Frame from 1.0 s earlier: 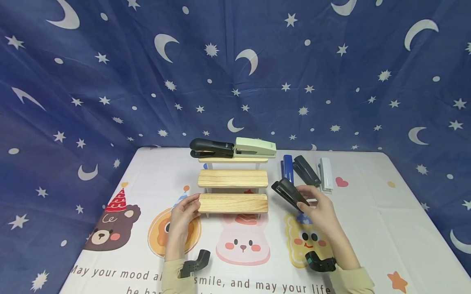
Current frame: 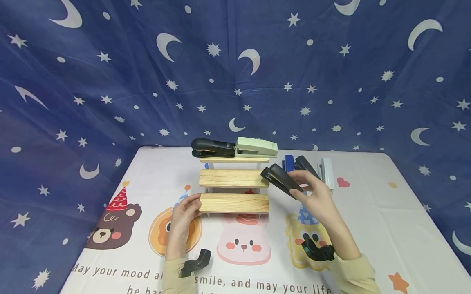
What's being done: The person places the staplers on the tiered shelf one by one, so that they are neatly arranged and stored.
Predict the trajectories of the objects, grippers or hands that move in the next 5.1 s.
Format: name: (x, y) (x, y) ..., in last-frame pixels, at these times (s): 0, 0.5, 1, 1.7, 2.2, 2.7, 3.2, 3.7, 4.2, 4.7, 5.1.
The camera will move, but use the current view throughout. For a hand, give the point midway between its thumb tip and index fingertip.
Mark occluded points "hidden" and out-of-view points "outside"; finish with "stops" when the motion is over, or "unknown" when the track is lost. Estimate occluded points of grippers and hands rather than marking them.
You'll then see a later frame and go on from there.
small black stapler: (283, 181) (266, 176) (248, 174) (231, 172) (222, 173) (216, 175) stops
right hand: (289, 182) (274, 176) (255, 174) (238, 171) (228, 171) (221, 173) (218, 174) (218, 174) (221, 174) (219, 172) (225, 171)

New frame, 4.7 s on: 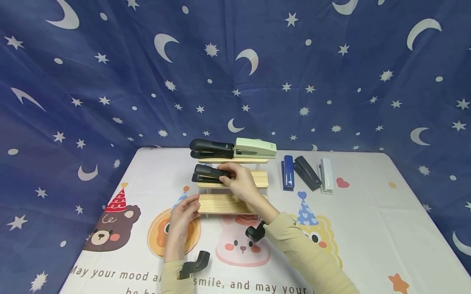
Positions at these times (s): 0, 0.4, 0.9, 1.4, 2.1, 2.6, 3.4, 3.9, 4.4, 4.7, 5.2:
right hand: (218, 172) (224, 172) (235, 171) (254, 171) (285, 169) (293, 171) (291, 172) stops

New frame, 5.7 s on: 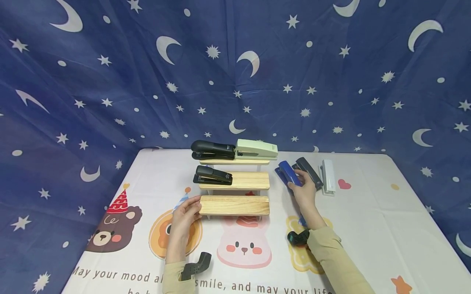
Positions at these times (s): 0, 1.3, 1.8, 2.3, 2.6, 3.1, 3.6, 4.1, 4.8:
blue stapler: (289, 176) (292, 178) (293, 178) (297, 179) (298, 180) (297, 180) (290, 177) (277, 176) (264, 175)
right hand: (292, 176) (295, 178) (296, 178) (301, 178) (304, 178) (303, 178) (295, 176) (281, 174) (267, 175)

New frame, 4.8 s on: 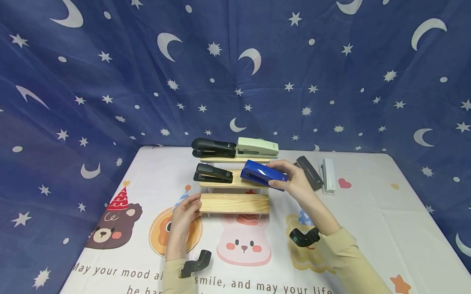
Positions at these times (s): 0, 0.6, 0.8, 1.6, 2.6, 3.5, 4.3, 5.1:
right hand: (267, 173) (260, 174) (259, 174) (257, 174) (258, 172) (268, 171) (289, 170) (308, 171)

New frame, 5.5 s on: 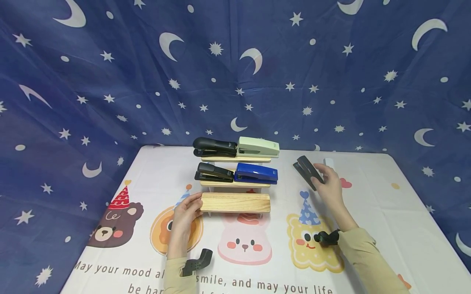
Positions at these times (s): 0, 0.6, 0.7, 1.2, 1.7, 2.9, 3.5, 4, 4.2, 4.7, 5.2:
glossy dark grey stapler: (308, 172) (308, 172) (308, 171) (307, 171) (306, 172) (303, 181) (301, 186) (301, 189) stops
right hand: (313, 171) (311, 170) (310, 169) (309, 169) (309, 170) (305, 176) (304, 181) (304, 185) (304, 186) (304, 188) (302, 190)

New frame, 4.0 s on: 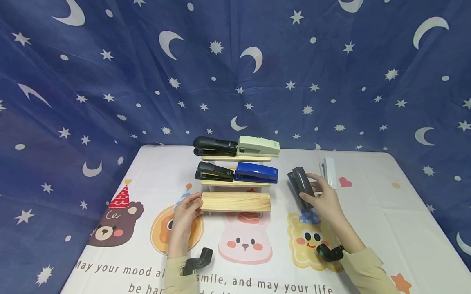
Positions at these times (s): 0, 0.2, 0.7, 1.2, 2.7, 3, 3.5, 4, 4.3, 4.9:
glossy dark grey stapler: (302, 188) (302, 189) (302, 190) (301, 191) (275, 197) (266, 196) (253, 195) (238, 198) (232, 196) (223, 196)
right hand: (304, 184) (304, 185) (305, 188) (302, 189) (276, 195) (267, 194) (253, 194) (238, 197) (233, 196) (223, 196)

